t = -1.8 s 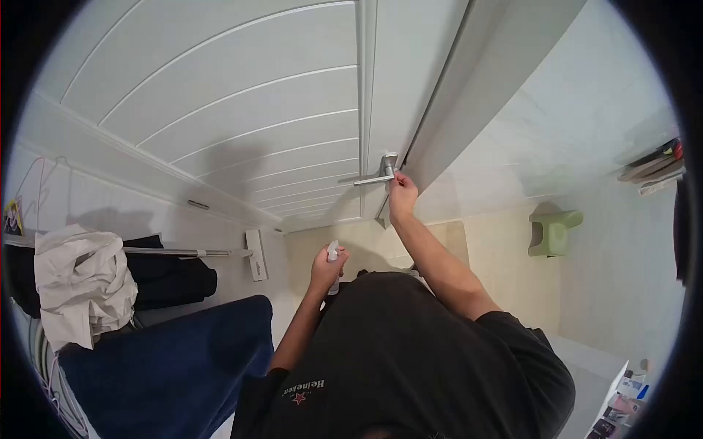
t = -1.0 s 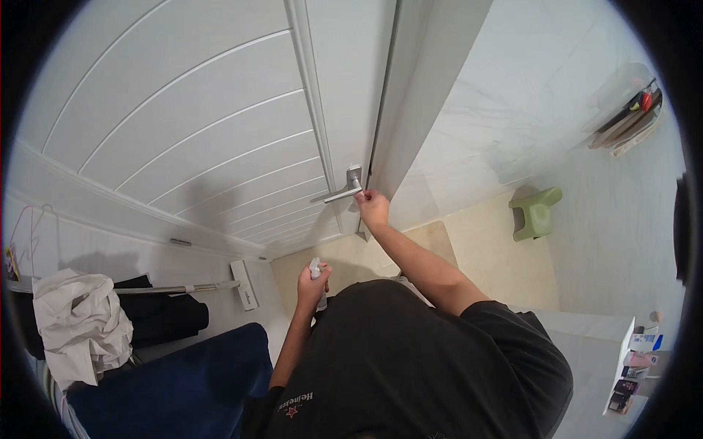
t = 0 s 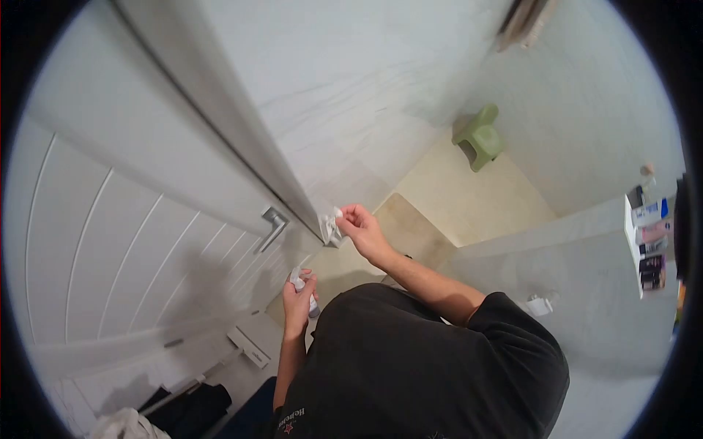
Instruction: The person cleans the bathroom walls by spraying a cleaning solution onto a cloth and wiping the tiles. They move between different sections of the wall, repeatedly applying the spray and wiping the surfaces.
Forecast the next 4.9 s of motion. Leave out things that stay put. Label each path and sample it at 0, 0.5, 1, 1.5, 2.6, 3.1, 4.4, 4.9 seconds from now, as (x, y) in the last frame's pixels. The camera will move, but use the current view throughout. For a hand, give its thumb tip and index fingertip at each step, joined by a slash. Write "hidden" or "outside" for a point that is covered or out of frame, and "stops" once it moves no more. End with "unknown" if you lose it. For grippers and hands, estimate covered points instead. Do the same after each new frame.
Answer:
small clear spray bottle: (303, 290) (392, 227) (502, 191) (520, 157) (525, 97) (526, 106) (547, 232) (576, 326)
white cleaning wipe: (333, 225) (418, 223) (518, 204) (531, 175) (540, 113) (544, 119) (548, 256) (561, 364)
left hand: (315, 277)/(310, 273) (411, 224)/(404, 210) (512, 196)/(510, 183) (528, 166)/(528, 157) (535, 105)/(532, 99) (534, 114)/(533, 109) (547, 246)/(553, 245) (563, 335)/(581, 344)
right hand: (338, 219)/(337, 214) (429, 214)/(424, 211) (524, 201)/(520, 201) (532, 167)/(528, 163) (546, 113)/(542, 115) (552, 118)/(547, 119) (551, 259)/(552, 260) (553, 372)/(562, 371)

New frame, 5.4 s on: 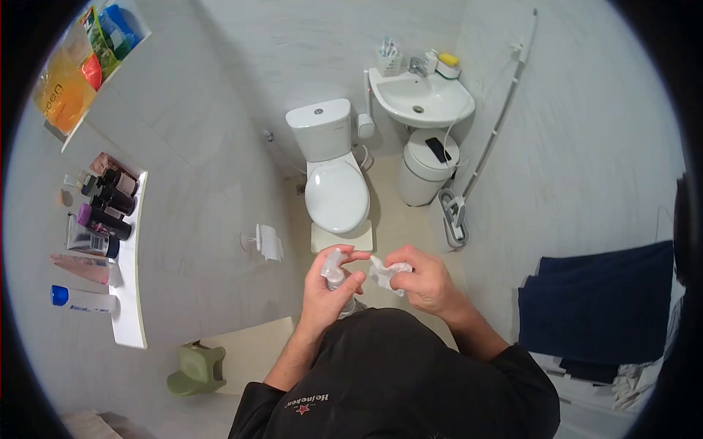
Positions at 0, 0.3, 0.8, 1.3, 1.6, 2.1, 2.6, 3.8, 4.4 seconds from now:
small clear spray bottle: (336, 278) (311, 235) (287, 196) (329, 171) (335, 180) (331, 184) (326, 184) (168, 367) (167, 368)
white cleaning wipe: (390, 275) (346, 225) (328, 180) (353, 151) (359, 165) (350, 162) (354, 167) (184, 294) (187, 231)
left hand: (363, 273)/(351, 246) (336, 236)/(328, 209) (307, 187)/(298, 175) (347, 159)/(329, 154) (350, 165)/(329, 161) (338, 169)/(317, 165) (337, 169)/(319, 168) (170, 350)/(139, 346) (170, 349)/(141, 352)
right hand: (396, 280)/(399, 281) (357, 226)/(352, 224) (334, 178)/(329, 161) (351, 142)/(345, 142) (353, 158)/(345, 162) (356, 157)/(341, 162) (347, 161)/(336, 165) (183, 280)/(165, 276) (186, 213)/(182, 209)

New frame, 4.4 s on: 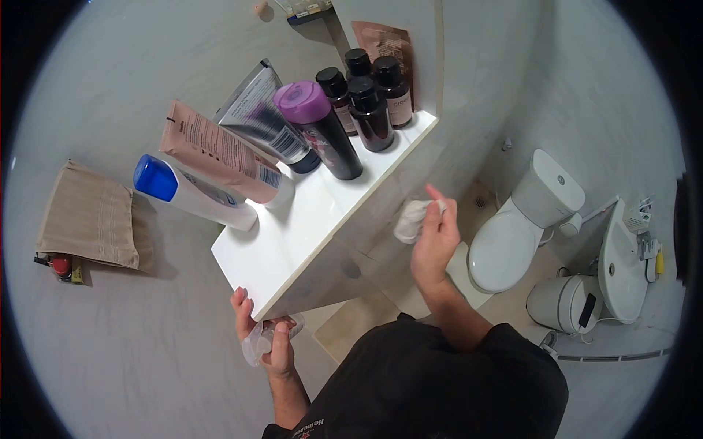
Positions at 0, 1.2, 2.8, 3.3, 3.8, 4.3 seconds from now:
white cleaning wipe: (414, 219) (322, 268) (404, 196) (333, 286) (453, 158) (437, 172)
right hand: (431, 204)/(428, 188) (328, 303)/(322, 288) (371, 230)/(398, 195) (337, 304)/(335, 281) (439, 172)/(461, 152) (416, 187)/(436, 161)

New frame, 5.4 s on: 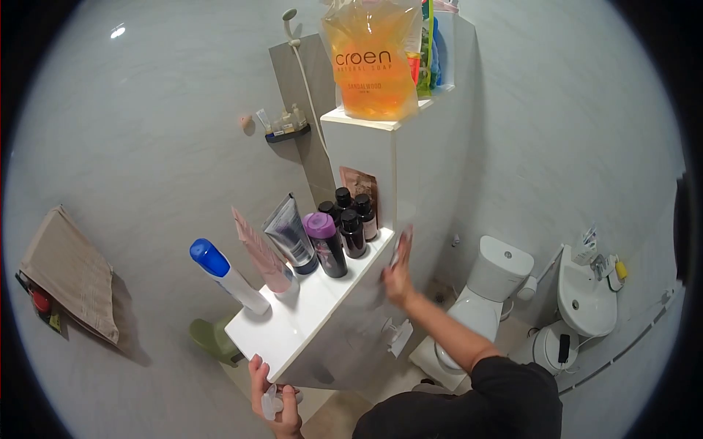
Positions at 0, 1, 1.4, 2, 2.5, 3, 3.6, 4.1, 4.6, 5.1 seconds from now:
small clear spray bottle: (277, 403) (314, 388) stops
white cleaning wipe: (395, 252) (387, 213) (439, 99) (446, 104) (428, 113) (428, 121) (415, 133) (402, 142) (431, 120) (431, 120)
left hand: (288, 389)/(260, 364) (308, 374)/(281, 364) stops
right hand: (385, 263)/(405, 226) (395, 241)/(386, 207) (425, 144)/(434, 105) (432, 145)/(437, 111) (421, 166)/(414, 119) (418, 171)/(413, 126) (404, 191)/(400, 131) (406, 199)/(393, 143) (419, 159)/(419, 117) (417, 163)/(417, 119)

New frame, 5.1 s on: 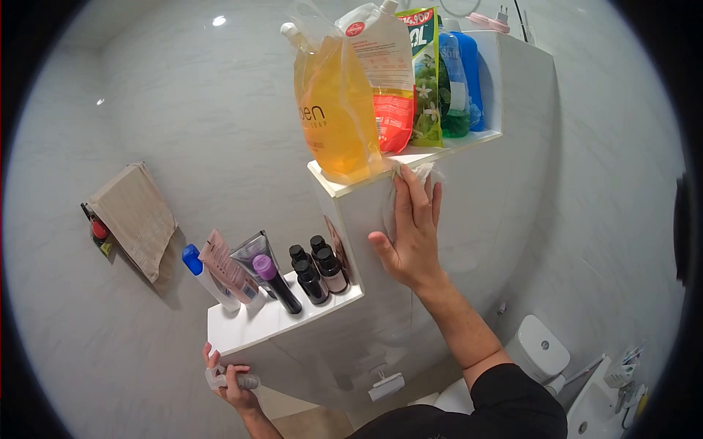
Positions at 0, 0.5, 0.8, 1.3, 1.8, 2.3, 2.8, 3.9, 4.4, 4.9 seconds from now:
white cleaning wipe: (413, 183) (408, 179) (418, 175) (357, 213) (394, 189) (416, 174) (422, 198) (434, 295) (475, 261) (507, 128)
right hand: (368, 237)/(400, 179) (359, 244)/(392, 183) (369, 232)/(405, 174) (327, 280)/(346, 212) (355, 249)/(370, 191) (381, 229)/(401, 176) (389, 245)/(413, 195) (417, 313)/(432, 289) (466, 261)/(487, 249) (489, 153)/(508, 126)

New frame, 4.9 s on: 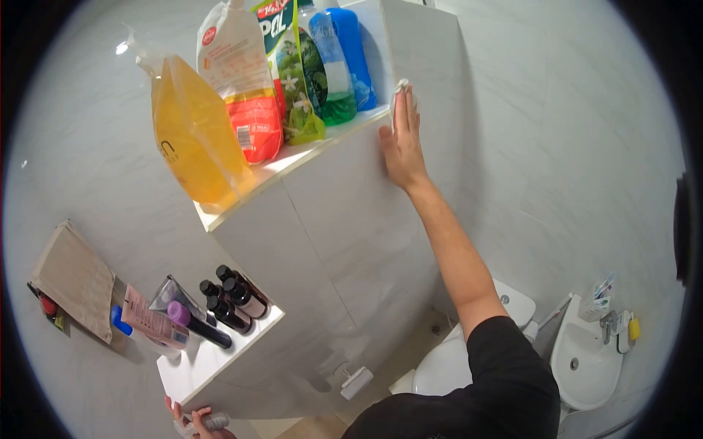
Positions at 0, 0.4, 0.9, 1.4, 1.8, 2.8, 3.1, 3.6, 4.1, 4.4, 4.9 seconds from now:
white cleaning wipe: (402, 99) (409, 114) (402, 59) (390, 4) (415, 25) (405, 81) (407, 148) (412, 214) (373, 220) (366, 239) (346, 134)
left hand: (191, 415)/(190, 406) (190, 415)/(202, 411) (194, 413)/(192, 405) (193, 414)/(183, 402) (189, 415)/(194, 406) (190, 414)/(175, 400) stops

